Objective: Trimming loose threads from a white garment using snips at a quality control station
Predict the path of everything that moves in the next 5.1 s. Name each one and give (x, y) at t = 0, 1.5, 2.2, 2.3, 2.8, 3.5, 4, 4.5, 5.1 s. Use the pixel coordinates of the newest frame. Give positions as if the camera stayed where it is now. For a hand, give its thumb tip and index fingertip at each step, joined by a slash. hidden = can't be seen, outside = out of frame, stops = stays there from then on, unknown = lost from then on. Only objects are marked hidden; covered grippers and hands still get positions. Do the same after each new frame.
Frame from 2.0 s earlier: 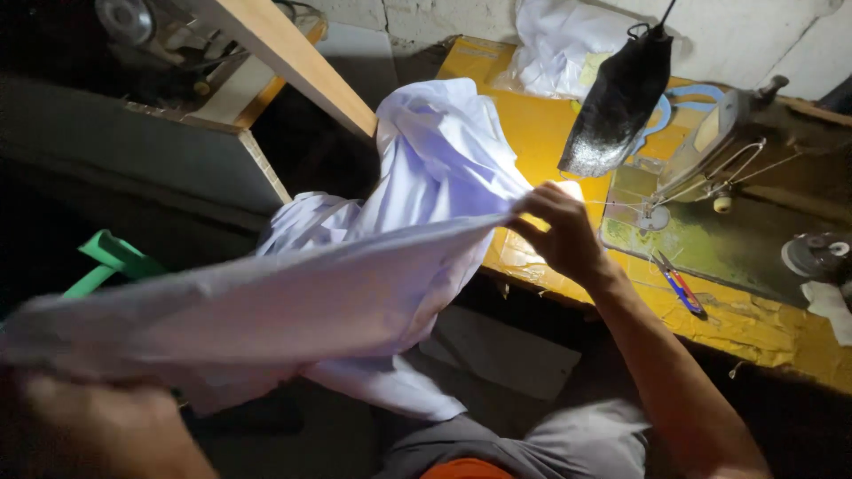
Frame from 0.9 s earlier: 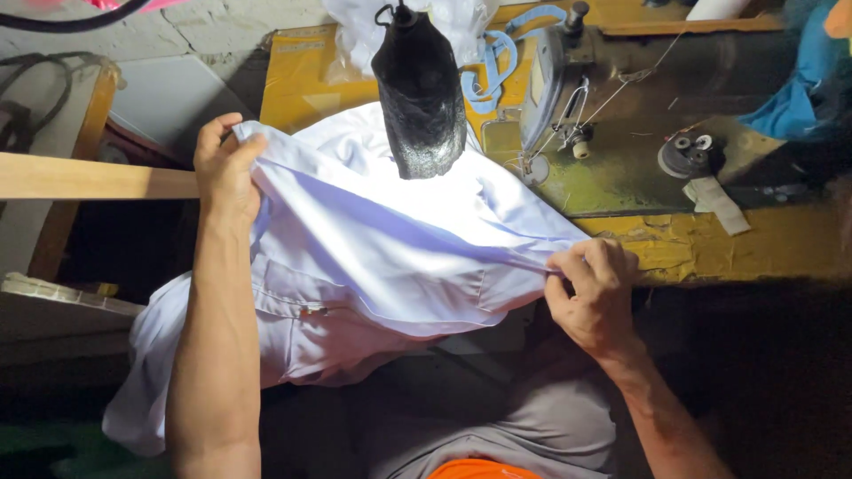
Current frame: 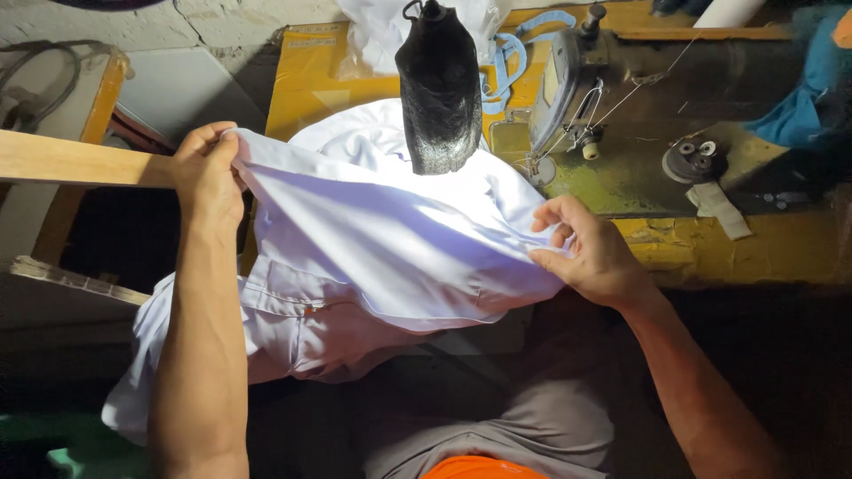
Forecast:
white garment: (373, 253) (344, 254) (344, 244) stops
red and blue thread snips: (581, 243) (581, 243) (577, 229) (571, 222) (506, 223) (517, 248) (525, 231) (474, 251) (474, 248)
left hand: (233, 132)/(230, 124) (354, 244)/(337, 203) (428, 226)/(435, 225) (437, 233)/(440, 232) (440, 247)/(444, 237) (412, 232)/(438, 238) (446, 226)/(435, 222) (448, 226)/(444, 232) (453, 228)/(445, 229)
right hand: (533, 257)/(541, 221) (487, 215)/(493, 235) (564, 230)/(579, 205) (567, 230)/(574, 211) (473, 237)/(483, 222) (481, 244)/(477, 235) (499, 230)/(510, 217) (461, 247)/(467, 249) (461, 244)/(467, 249)

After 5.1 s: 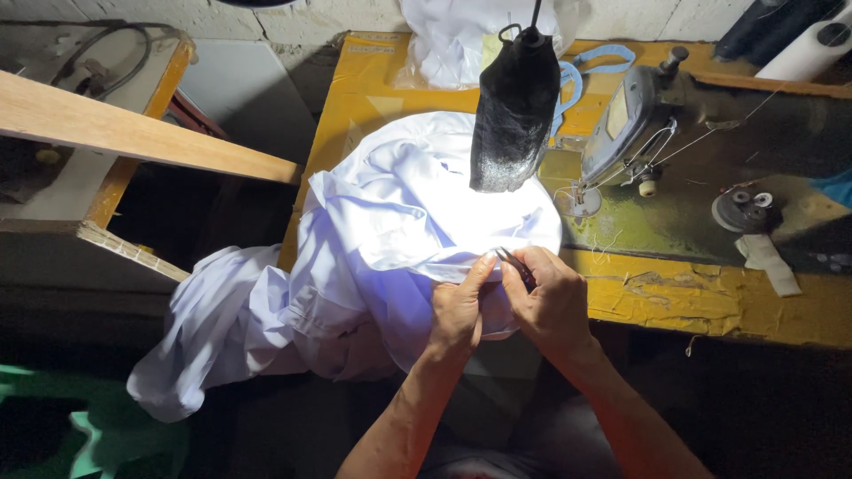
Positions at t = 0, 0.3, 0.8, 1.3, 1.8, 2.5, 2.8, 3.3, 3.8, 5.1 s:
red and blue thread snips: (520, 269) (519, 271) (527, 264) (525, 254) (521, 272) (513, 267) (513, 265) (514, 267) (516, 267) (652, 272)
left hand: (498, 246)/(487, 245) (497, 246)/(489, 251) (498, 252)/(488, 255) (495, 264)/(493, 233) (484, 244)/(487, 255) (482, 244)/(481, 261) (485, 245)/(482, 261) (486, 246)/(483, 262) (487, 247)/(486, 261) (489, 260)/(495, 264)
right hand: (507, 263)/(512, 268) (501, 263)/(513, 272) (498, 255)/(505, 256) (510, 246)/(525, 257) (502, 264)/(508, 268) (499, 259)/(505, 265) (498, 259)/(504, 265) (499, 260)/(506, 270) (500, 258)/(503, 267) (495, 273)/(503, 281)

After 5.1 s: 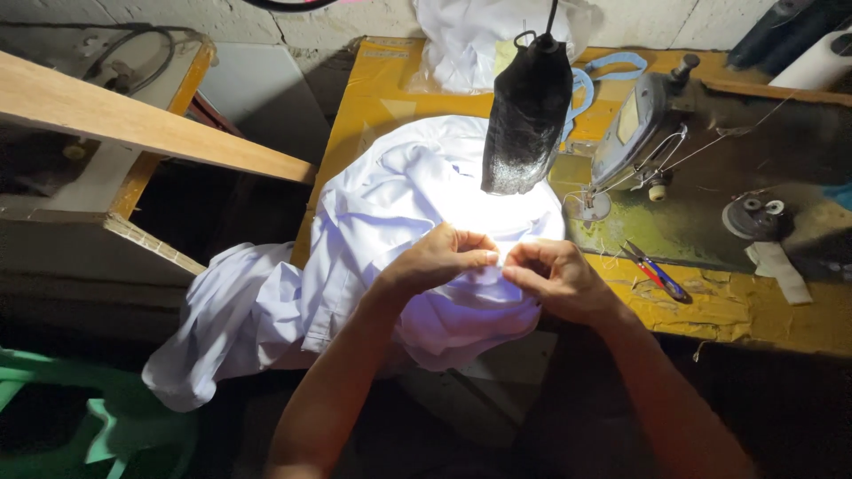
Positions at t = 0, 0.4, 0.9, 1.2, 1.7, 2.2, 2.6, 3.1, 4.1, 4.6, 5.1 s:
red and blue thread snips: (658, 273) (658, 273) (658, 273) (658, 273) (658, 273) (658, 273) (650, 266) (642, 259) (521, 294) stops
left hand: (497, 261)/(502, 265) (491, 256)/(498, 267) (438, 247)/(453, 249) (408, 239)/(413, 238) (412, 243)/(409, 239) (491, 256)/(490, 239) (483, 251)/(490, 257) (484, 273)/(486, 290) (487, 275)/(494, 280) stops
right hand: (502, 274)/(510, 282) (532, 251)/(560, 275) (507, 294)/(507, 286) (563, 253)/(570, 248) (525, 247)/(526, 249) (527, 236)/(526, 244) (581, 240)/(588, 231) (648, 257)/(651, 266) (512, 294)/(512, 280) stops

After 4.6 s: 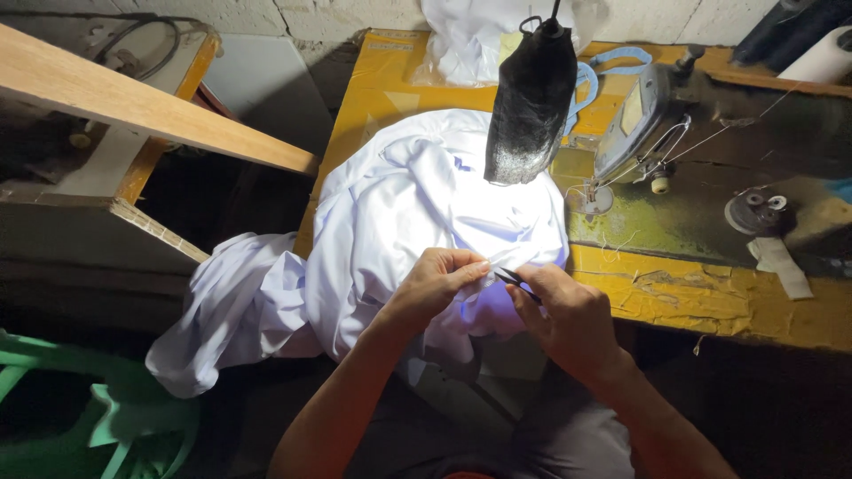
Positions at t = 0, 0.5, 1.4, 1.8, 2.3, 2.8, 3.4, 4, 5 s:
red and blue thread snips: (524, 286) (525, 286) (536, 265) (531, 265) (518, 284) stops
left hand: (489, 264)/(497, 272) (489, 266)/(496, 273) (485, 266)/(490, 272) (484, 274)/(491, 276) (482, 286)/(481, 281) stops
right hand: (511, 289)/(514, 277) (514, 288)/(514, 276) (515, 268)/(523, 254) (507, 272)/(516, 242) (498, 280)/(503, 275) stops

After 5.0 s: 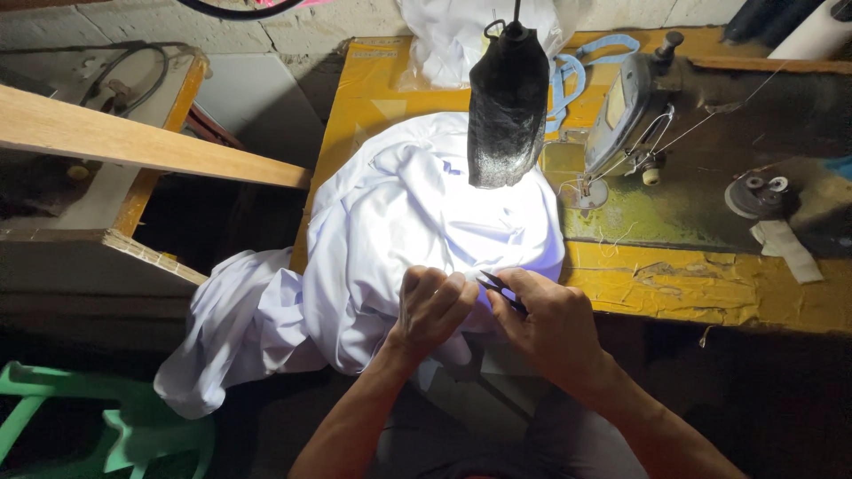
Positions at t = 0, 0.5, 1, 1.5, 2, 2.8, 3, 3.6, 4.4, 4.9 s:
white garment: (394, 247) (395, 248) (395, 247) (388, 247) (385, 249) (385, 252) (384, 256) (381, 264) stops
red and blue thread snips: (506, 293) (506, 291) (509, 292) (566, 250) (617, 212) stops
left hand: (476, 290)/(473, 288) (476, 292)/(475, 287) (474, 289)/(476, 287) (463, 281)/(472, 282) (473, 286)/(477, 286) (441, 284)/(449, 273) (446, 287)/(457, 285) (360, 274)/(374, 269) (389, 224)/(401, 217) (433, 244)/(428, 238)
right hand: (486, 290)/(494, 281) (486, 287)/(495, 284) (486, 287)/(497, 282) (601, 258)/(611, 233) (485, 279)/(498, 285) (511, 291)/(502, 286) (552, 248)/(551, 245) (519, 243)/(510, 226) (511, 248)/(529, 237) (461, 242)/(461, 240)

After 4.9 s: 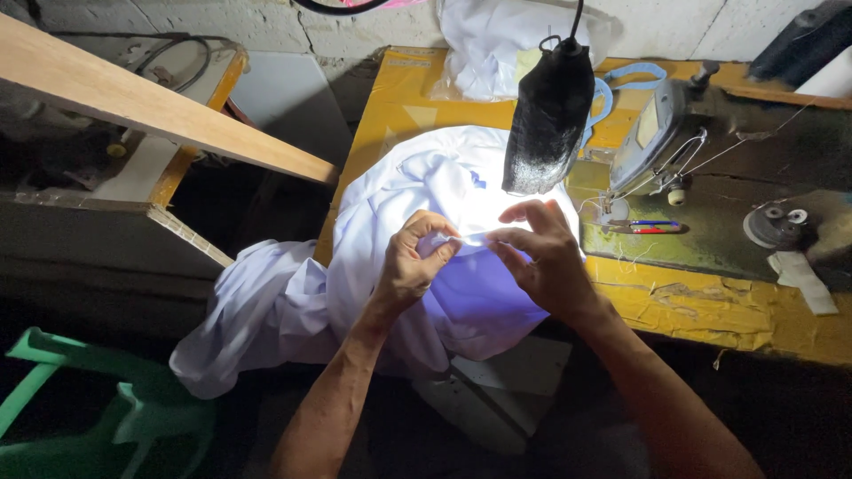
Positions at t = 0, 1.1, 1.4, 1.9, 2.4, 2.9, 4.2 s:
white garment: (415, 259) (413, 259) (411, 259) (409, 260) (412, 258) (416, 257) (438, 269)
left hand: (462, 244)/(458, 237) (464, 257)/(453, 248) (461, 259)/(445, 245) (473, 266)/(448, 268) (489, 274)/(464, 278) (458, 277)/(451, 269) (381, 255)/(352, 274)
right hand: (491, 243)/(491, 241) (477, 248)/(481, 250) (497, 241)/(501, 241) (482, 254)/(489, 256) (516, 264)/(517, 262) (569, 237)/(568, 236) (622, 238)/(624, 220)

